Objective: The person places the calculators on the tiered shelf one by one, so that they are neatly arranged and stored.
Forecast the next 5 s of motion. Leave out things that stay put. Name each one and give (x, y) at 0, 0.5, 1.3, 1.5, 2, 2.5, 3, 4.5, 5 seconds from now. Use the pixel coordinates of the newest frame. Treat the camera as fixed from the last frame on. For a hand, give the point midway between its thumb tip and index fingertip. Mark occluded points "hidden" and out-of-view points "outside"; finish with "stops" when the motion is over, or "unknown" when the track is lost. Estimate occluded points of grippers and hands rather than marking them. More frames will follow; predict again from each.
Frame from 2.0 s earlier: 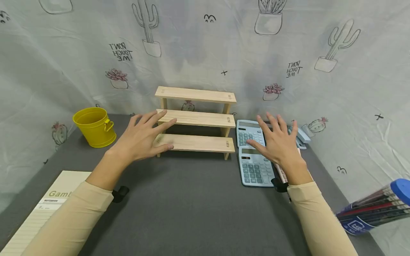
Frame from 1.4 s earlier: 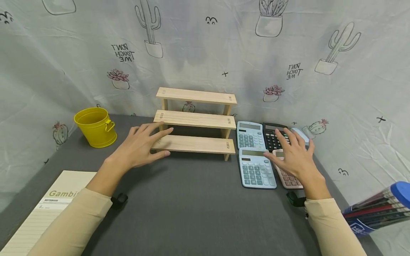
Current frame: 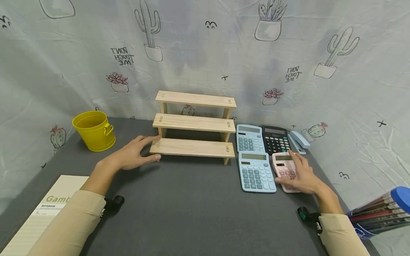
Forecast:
pink calculator: (289, 172) (288, 171) (289, 170) (288, 165) (278, 151) (264, 137) (252, 125) (205, 103) (193, 98)
right hand: (282, 166) (282, 168) (290, 167) (290, 163) (280, 148) (265, 135) (253, 122) (204, 100) (189, 95)

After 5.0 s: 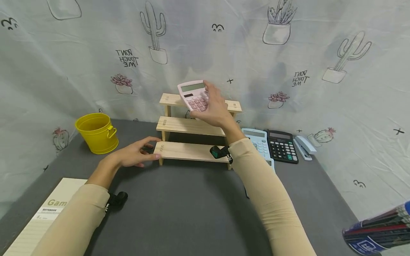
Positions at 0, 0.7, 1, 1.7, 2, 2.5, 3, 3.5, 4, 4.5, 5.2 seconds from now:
pink calculator: (197, 99) (188, 99) (187, 98) stops
right hand: (194, 96) (184, 94) (182, 95) (182, 99) (181, 98) (189, 102) (205, 120) (223, 135) (241, 151) (250, 160) (251, 171)

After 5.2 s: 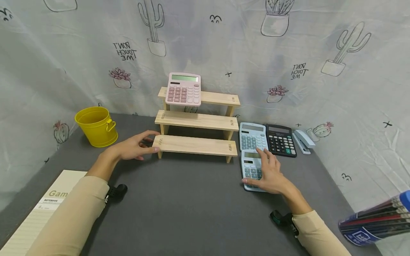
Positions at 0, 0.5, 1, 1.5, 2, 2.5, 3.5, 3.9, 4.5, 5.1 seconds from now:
light blue calculator: (260, 171) (260, 171) (263, 171) (270, 160) (267, 144) (258, 126) (234, 102) (229, 99) (222, 99) (221, 96)
right hand: (248, 165) (246, 166) (252, 165) (261, 154) (258, 139) (247, 122) (225, 97) (219, 93) (210, 94) (206, 94)

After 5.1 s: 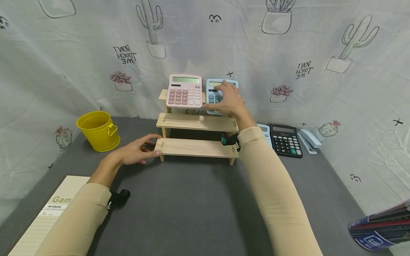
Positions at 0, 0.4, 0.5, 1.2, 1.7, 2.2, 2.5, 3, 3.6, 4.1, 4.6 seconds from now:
right hand: (207, 95) (209, 97) (209, 96) (211, 93) (210, 94) (220, 102) (234, 105) (252, 113) (265, 127) (273, 133) (279, 138)

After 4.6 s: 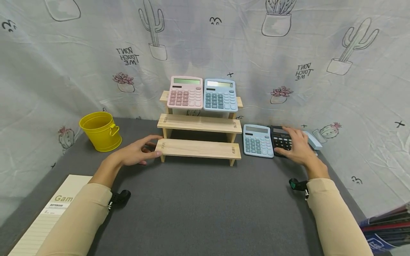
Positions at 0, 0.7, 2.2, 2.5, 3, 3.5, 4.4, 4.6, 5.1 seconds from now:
black calculator: (286, 142) (285, 142) (286, 142) (289, 141) (287, 138) (283, 135) (262, 134) (256, 134) (237, 139)
right hand: (279, 138) (278, 143) (279, 141) (280, 140) (278, 139) (275, 138) (255, 140) (248, 142) (230, 147)

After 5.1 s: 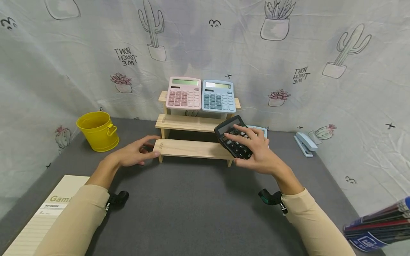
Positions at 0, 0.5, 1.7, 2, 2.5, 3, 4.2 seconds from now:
black calculator: (237, 139) (222, 137) (196, 129) (192, 127) (189, 123) (189, 124) (184, 122)
right hand: (229, 148) (213, 148) (188, 134) (184, 130) (179, 126) (182, 128) (171, 124)

